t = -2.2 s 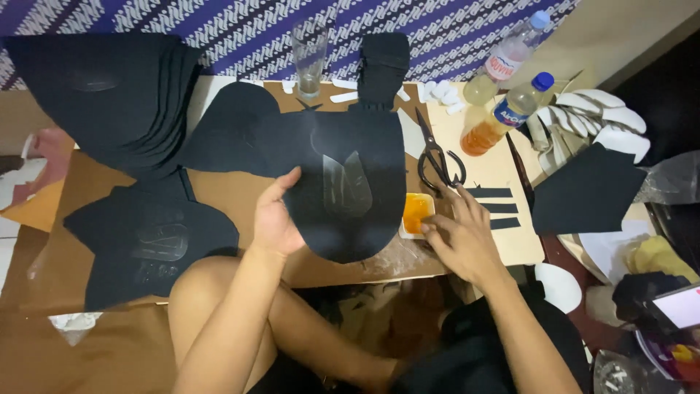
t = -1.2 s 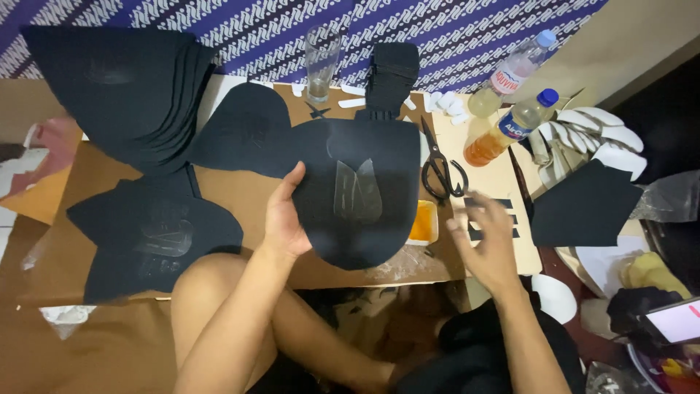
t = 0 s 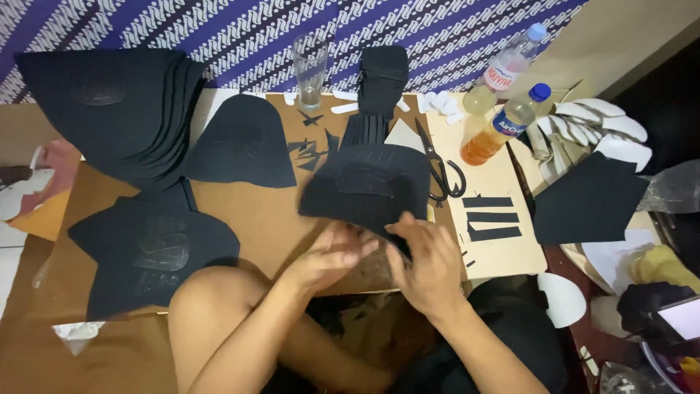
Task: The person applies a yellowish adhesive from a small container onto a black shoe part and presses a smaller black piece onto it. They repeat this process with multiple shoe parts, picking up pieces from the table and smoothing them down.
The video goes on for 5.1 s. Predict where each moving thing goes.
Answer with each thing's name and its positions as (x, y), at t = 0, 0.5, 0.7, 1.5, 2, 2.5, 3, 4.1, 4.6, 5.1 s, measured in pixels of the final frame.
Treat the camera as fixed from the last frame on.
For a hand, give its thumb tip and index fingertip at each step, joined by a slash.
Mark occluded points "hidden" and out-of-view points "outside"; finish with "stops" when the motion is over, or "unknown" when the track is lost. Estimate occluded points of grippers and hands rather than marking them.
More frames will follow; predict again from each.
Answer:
black fabric shoe upper with glossy patch: (370, 188) (339, 191) (344, 194) (342, 195) (343, 195) (339, 193) stops
left hand: (354, 261)/(364, 197) (326, 205)/(336, 184) (334, 210)/(343, 190) (339, 215)/(346, 195) (338, 215)/(345, 194) (336, 212)/(343, 195) (330, 209)/(338, 193) stops
right hand: (391, 241)/(393, 226) (380, 238)/(377, 217) (372, 239)/(360, 227) (369, 237)/(357, 222) (370, 237)/(355, 223) (368, 242)/(351, 234) (365, 247)/(347, 243) (367, 236)/(349, 222) (365, 236)/(347, 223) (364, 243)/(346, 232)

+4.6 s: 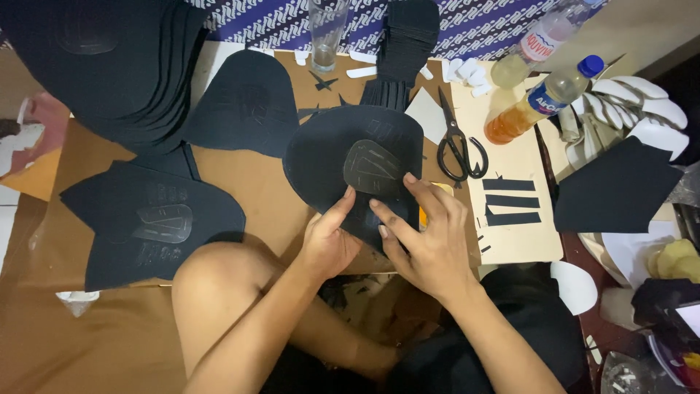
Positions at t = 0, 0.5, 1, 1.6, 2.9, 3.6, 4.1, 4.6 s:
black fabric shoe upper with glossy patch: (362, 172) (358, 173) (357, 172) (357, 173) (337, 150) (332, 149) (333, 156) (340, 159)
left hand: (351, 190)/(364, 170) (351, 188)/(362, 168) (349, 188)/(361, 167) (349, 186)/(363, 168) (322, 170)/(326, 146) (305, 167)/(317, 147) (297, 163)/(319, 144) (309, 167)/(322, 146)
right hand: (388, 222)/(371, 206) (386, 228)/(368, 216) (386, 232)/(372, 220) (376, 241)/(375, 235) (446, 220)/(444, 203) (434, 222)/(430, 214) (438, 232)/(435, 228) (439, 236)/(444, 239)

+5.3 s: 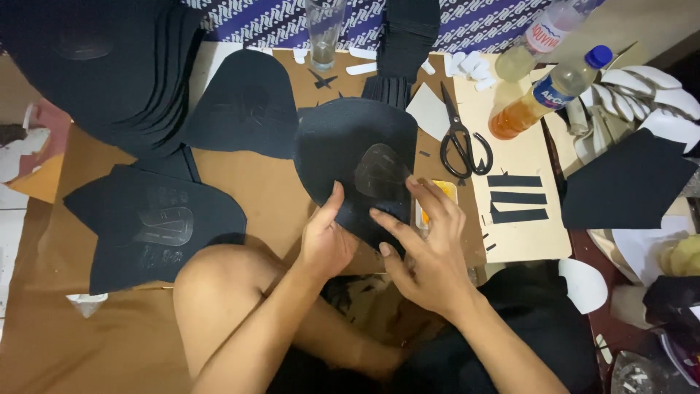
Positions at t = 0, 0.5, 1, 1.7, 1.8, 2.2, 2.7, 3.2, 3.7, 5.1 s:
right hand: (387, 240)/(371, 215) (384, 237)/(369, 210) (382, 243)/(366, 216) (379, 249)/(360, 230) (384, 249)/(365, 229) (386, 237)/(371, 209) (376, 239)/(360, 210) stops

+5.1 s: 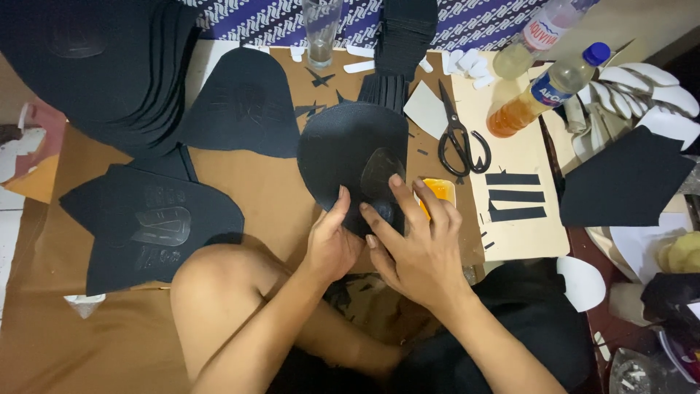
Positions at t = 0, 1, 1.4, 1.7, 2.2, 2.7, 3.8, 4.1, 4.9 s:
black fabric shoe upper with glossy patch: (360, 170) (359, 169) (360, 169) (358, 170) (356, 164) (393, 168) (383, 180) stops
left hand: (343, 186)/(366, 163) (341, 184)/(364, 162) (332, 183)/(361, 164) (312, 175)/(347, 156) (302, 170)/(331, 149) (228, 149)/(310, 127) (351, 194)/(349, 179) (354, 192)/(350, 172) (355, 198)/(346, 164)
right hand: (373, 235)/(361, 208) (371, 238)/(358, 207) (376, 250)/(359, 229) (459, 224)/(490, 186) (403, 226)/(450, 181) (456, 211)/(544, 142) (455, 211)/(490, 147) (451, 209)/(518, 139) (448, 210)/(522, 139)

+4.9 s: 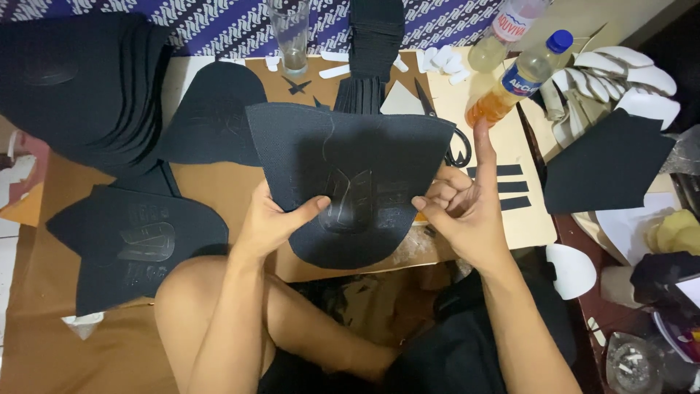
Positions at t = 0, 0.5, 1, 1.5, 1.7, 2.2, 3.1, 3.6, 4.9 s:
black fabric shoe upper with glossy patch: (349, 183) (350, 185) (344, 182) (342, 182) (310, 164) (311, 168) (303, 166) (337, 155) (332, 180)
left hand: (325, 202)/(313, 169) (330, 210)/(319, 171) (325, 197)/(311, 161) (327, 194)/(312, 161) (302, 176)/(282, 149) (301, 176)/(284, 152) (292, 176)/(271, 151) (294, 170)/(309, 152) (321, 206)/(338, 198)
right hand: (420, 207)/(484, 132) (421, 200)/(487, 131) (410, 208)/(474, 132) (412, 203)/(473, 129) (429, 196)/(430, 167) (416, 224)/(413, 209) (414, 230)/(427, 228) (418, 209)/(473, 151) (385, 239)/(366, 222)

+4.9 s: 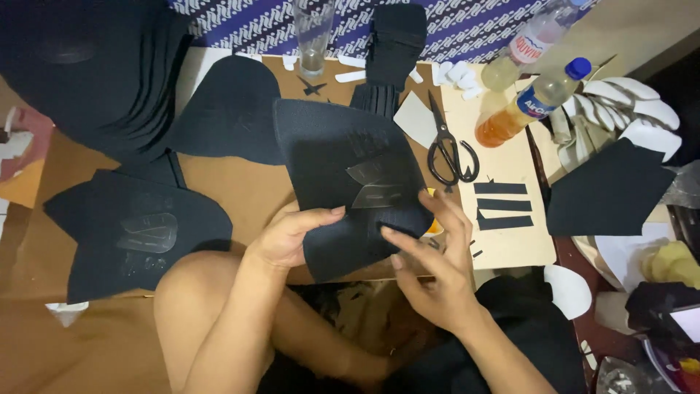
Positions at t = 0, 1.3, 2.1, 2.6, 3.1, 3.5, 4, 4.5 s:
left hand: (337, 212)/(354, 204) (346, 217)/(362, 209) (341, 214)/(353, 208) (342, 210)/(358, 201) (341, 218)/(356, 213) (343, 217)/(353, 224) (337, 211)/(354, 202) (327, 212)/(342, 196)
right hand: (402, 251)/(387, 232) (393, 248)/(377, 229) (391, 265)/(377, 251) (416, 291)/(417, 252) (395, 264)/(394, 221) (396, 256)/(388, 217) (394, 261)/(385, 227) (416, 273)/(407, 245)

